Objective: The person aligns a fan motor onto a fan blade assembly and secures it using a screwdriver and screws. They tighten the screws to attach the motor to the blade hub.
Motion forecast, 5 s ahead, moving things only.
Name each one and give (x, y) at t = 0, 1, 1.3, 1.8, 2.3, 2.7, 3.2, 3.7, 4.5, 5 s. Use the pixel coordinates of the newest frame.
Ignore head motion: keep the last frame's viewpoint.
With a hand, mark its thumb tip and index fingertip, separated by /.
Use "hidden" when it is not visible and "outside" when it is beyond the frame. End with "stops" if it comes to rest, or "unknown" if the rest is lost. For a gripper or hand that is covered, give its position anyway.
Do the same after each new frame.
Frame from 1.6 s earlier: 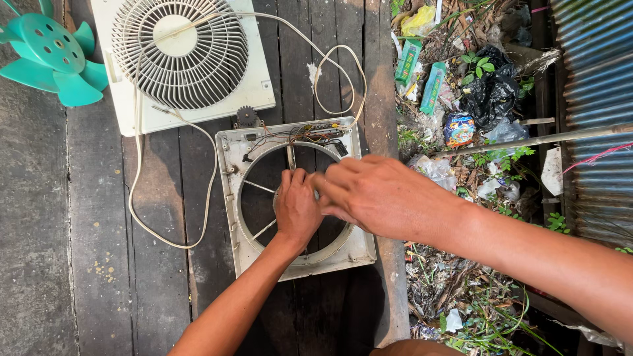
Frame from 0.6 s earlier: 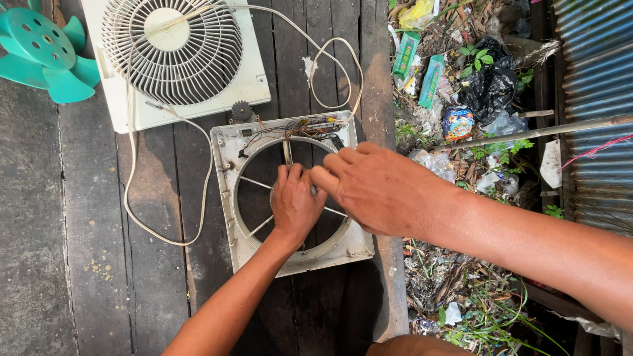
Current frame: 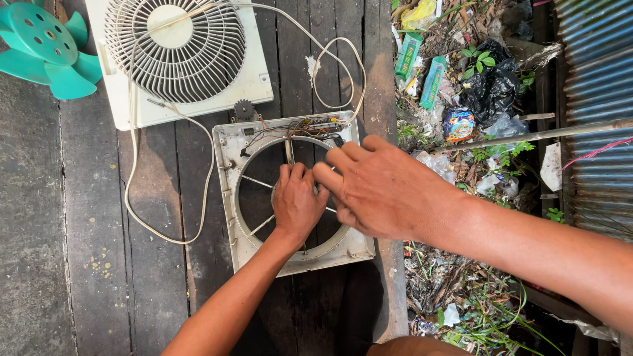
right hand: (336, 208)/(337, 180) (338, 199)/(344, 188) (332, 204)/(345, 182) (328, 200)/(344, 188) (345, 206)/(345, 193) (332, 201)/(346, 180) (322, 201)/(347, 187) (351, 207)/(344, 195) (346, 201)/(341, 188) (346, 210)/(341, 195)

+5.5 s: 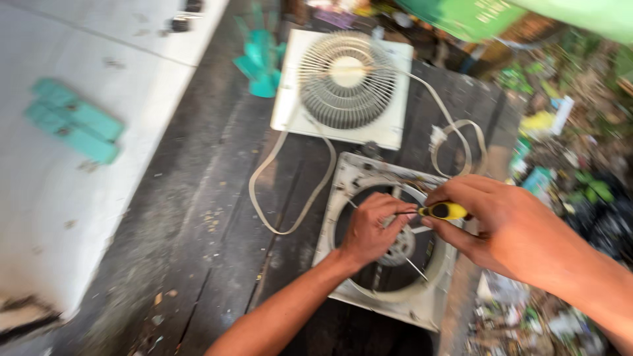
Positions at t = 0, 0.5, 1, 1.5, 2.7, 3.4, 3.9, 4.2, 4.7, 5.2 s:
yellow and black screwdriver: (438, 211) (285, 159) (154, 150) (174, 159) (176, 160) (178, 161) (174, 162) (176, 160) (170, 165) (173, 165)
left hand: (414, 217)/(413, 206) (288, 175)/(291, 170) (174, 149)/(181, 140) (192, 156)/(201, 152) (198, 157)/(204, 153) (201, 157)/(205, 153) (197, 160)/(202, 154) (197, 156)/(204, 153) (189, 159)/(197, 157) (192, 161)/(201, 159)
right hand: (429, 229)/(433, 201) (259, 179)/(271, 160) (146, 78)/(152, 75) (114, 98)/(112, 94) (153, 63)/(148, 61) (138, 59)/(132, 54) (138, 53)/(132, 50) (146, 62)/(139, 57) (143, 66)/(138, 59) (148, 67)/(142, 56)

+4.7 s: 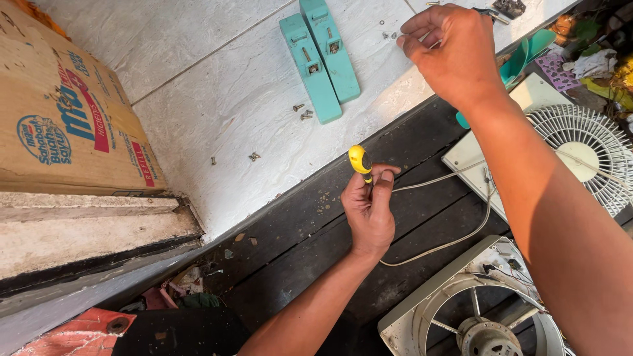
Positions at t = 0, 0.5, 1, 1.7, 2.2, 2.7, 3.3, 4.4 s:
yellow and black screwdriver: (362, 163) (362, 163) (365, 165) (395, 159) outside outside outside (493, 291)
left hand: (388, 174)/(395, 175) (387, 175)/(395, 178) (389, 178)/(396, 179) (390, 174)/(417, 156) (598, 317)/(607, 315) outside outside (483, 308)/(481, 298)
right hand: (407, 43)/(409, 33) (401, 41)/(405, 26) (408, 48)/(406, 34) (435, 126)/(430, 114) outside/(623, 325) outside outside outside

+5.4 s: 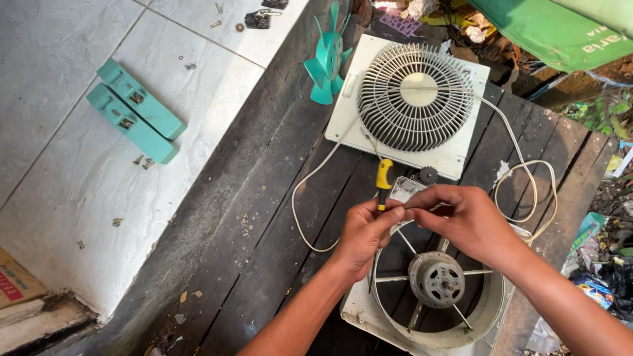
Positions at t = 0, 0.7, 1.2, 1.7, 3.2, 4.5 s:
yellow and black screwdriver: (383, 185) (347, 179) (350, 175) (348, 174) (343, 172) (311, 163)
left hand: (398, 212)/(401, 209) (366, 202)/(368, 202) (369, 197)/(369, 197) (368, 197)/(368, 196) (363, 193)/(363, 192) (344, 182)/(343, 182)

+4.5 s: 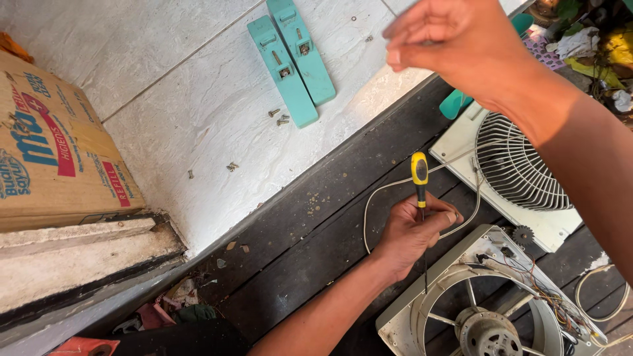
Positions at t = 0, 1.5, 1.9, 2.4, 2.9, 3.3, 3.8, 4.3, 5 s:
yellow and black screwdriver: (420, 180) (512, 281) (504, 275) (512, 312) (502, 286) (498, 282) (477, 307) (470, 305) (478, 317)
left hand: (453, 217)/(452, 216) (512, 312)/(513, 311) (505, 312)/(505, 307) (508, 322)/(503, 318) (503, 317)/(500, 312) (498, 314)/(497, 306) (476, 344)/(474, 337) (472, 345)/(470, 322) (475, 349)/(469, 342)
right hand: (394, 58)/(391, 38) outside outside outside outside outside outside outside outside

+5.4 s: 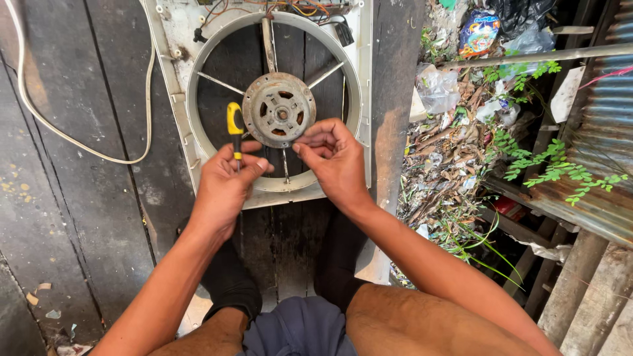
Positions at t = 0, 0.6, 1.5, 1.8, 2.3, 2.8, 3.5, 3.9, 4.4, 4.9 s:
yellow and black screwdriver: (235, 131) (254, 153) (254, 152) (254, 152) (253, 152) (253, 151) (219, 143) (181, 121) (294, 123) (460, 104)
left hand: (264, 162)/(259, 146) (284, 167)/(291, 148) (285, 170)/(282, 146) (285, 171)/(281, 145) (284, 171)/(281, 146) (284, 171)/(281, 145) (266, 163)/(257, 148) (232, 147)/(224, 126) (290, 200)/(294, 173) (184, 137)/(186, 130)
right hand: (297, 145)/(307, 133) (298, 147)/(311, 135) (290, 145)/(306, 133) (290, 143)/(308, 131) (290, 151)/(302, 134) (285, 153)/(290, 143) (296, 152)/(298, 137) (372, 125)/(384, 115) (284, 122)/(282, 126) (458, 96)/(446, 100)

